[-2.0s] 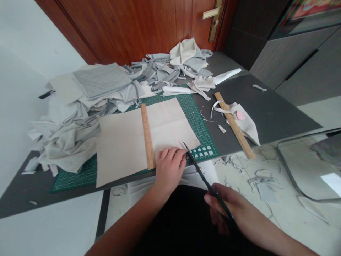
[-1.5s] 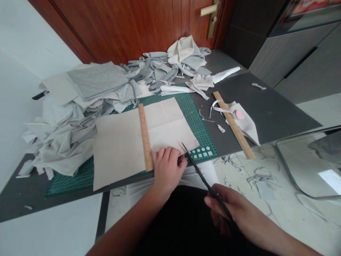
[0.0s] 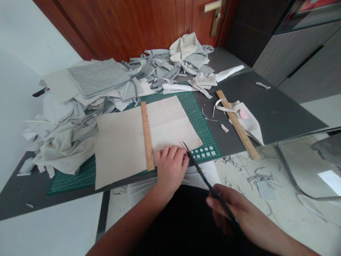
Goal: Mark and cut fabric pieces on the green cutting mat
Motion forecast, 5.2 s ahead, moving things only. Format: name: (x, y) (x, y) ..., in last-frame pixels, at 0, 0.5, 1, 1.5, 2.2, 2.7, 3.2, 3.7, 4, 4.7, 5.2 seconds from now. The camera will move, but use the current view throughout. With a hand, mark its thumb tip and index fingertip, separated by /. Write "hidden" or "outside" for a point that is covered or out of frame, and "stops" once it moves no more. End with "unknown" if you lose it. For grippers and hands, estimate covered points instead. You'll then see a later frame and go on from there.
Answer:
black scissors: (205, 180) (204, 181) (203, 181) (204, 180) (202, 176) (200, 172) (199, 168) (196, 164) (195, 162) (192, 159) (190, 156)
right hand: (201, 198)/(212, 209) (199, 198)/(210, 209) (198, 199)/(209, 210) (197, 199)/(210, 207) (197, 191)/(209, 199) (198, 190)/(207, 194) (196, 187)/(204, 190) (195, 184)/(204, 186) (193, 182)/(203, 185) (192, 180)/(198, 180) (192, 178)/(197, 177)

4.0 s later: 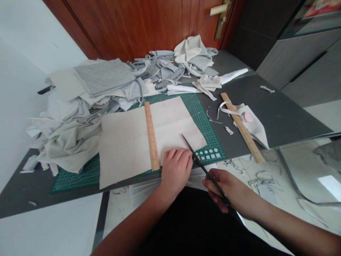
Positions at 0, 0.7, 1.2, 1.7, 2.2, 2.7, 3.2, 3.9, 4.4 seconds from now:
black scissors: (201, 164) (198, 161) (196, 157) (193, 155) (192, 153) (190, 151) (189, 148) (192, 150) (187, 141)
right hand: (199, 184)/(208, 186) (198, 181)/(204, 182) (198, 179)/(202, 179) (195, 176)/(197, 174) (190, 170)/(194, 171) (185, 166)/(193, 170) (185, 163)/(195, 168) (190, 165)/(199, 169) (184, 153)/(193, 160)

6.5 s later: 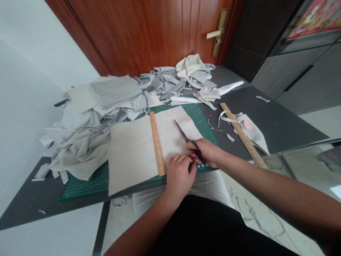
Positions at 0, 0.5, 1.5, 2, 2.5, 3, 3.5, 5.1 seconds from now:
black scissors: (186, 139) (184, 136) (182, 130) (181, 127) (179, 123) (178, 120) (176, 117) (182, 78)
right hand: (186, 149)/(192, 154) (183, 147)/(190, 151) (181, 141)/(186, 141) (180, 135)/(183, 136) (178, 131)/(181, 130) (176, 127)/(179, 126) (175, 124)/(178, 123) (179, 89)/(185, 91)

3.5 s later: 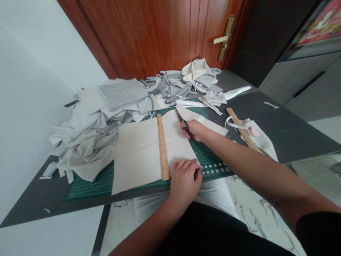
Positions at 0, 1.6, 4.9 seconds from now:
black scissors: (182, 121) (190, 84) hidden
cream fabric piece: (153, 151) (152, 151) (180, 142)
left hand: (198, 169)/(201, 172) (199, 171)/(201, 172) (127, 152)/(139, 145)
right hand: (180, 128)/(183, 127) (186, 94)/(192, 95) unknown

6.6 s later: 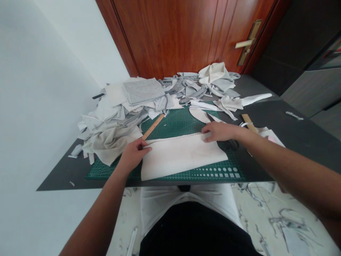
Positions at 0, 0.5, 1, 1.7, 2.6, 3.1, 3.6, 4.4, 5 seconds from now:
cream fabric piece: (181, 154) (172, 142) (180, 153) (180, 153) (175, 165) (179, 146) (178, 135) stops
left hand: (151, 148)/(147, 149) (134, 133)/(126, 130) (158, 143)/(158, 130) (155, 153)/(155, 143) (134, 177)/(154, 167) (168, 156)/(167, 162) (165, 136)/(160, 144) (173, 142)/(178, 136) (176, 144)/(179, 138)
right hand: (206, 140)/(203, 136) (207, 140)/(212, 138) (200, 141)/(193, 129) (188, 160)/(187, 146) (185, 189)/(175, 192) (188, 138)/(189, 143) (185, 130)/(189, 130) (190, 140)/(194, 134) (184, 143)/(180, 135)

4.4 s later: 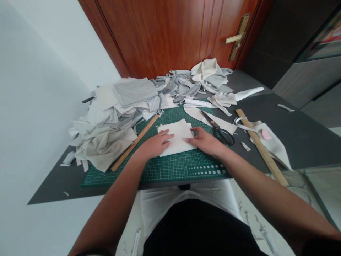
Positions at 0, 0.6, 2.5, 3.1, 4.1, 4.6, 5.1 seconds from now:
cream fabric piece: (176, 137) (176, 135) (203, 94) (211, 92) stops
gray fabric piece: (135, 91) (135, 91) (135, 91) (135, 91) (134, 90) (130, 90) (112, 111)
left hand: (170, 142)/(174, 136) (173, 144)/(175, 138) (121, 114)/(119, 105) (123, 106)/(116, 96) (124, 102)/(119, 100) (104, 79)/(106, 79) (92, 32)/(92, 36)
right hand: (186, 139)/(190, 132) (181, 143)/(176, 134) (204, 96)/(208, 93) (211, 129)/(205, 126) (215, 142)/(210, 139) (218, 144)/(213, 141) (204, 114)/(199, 110)

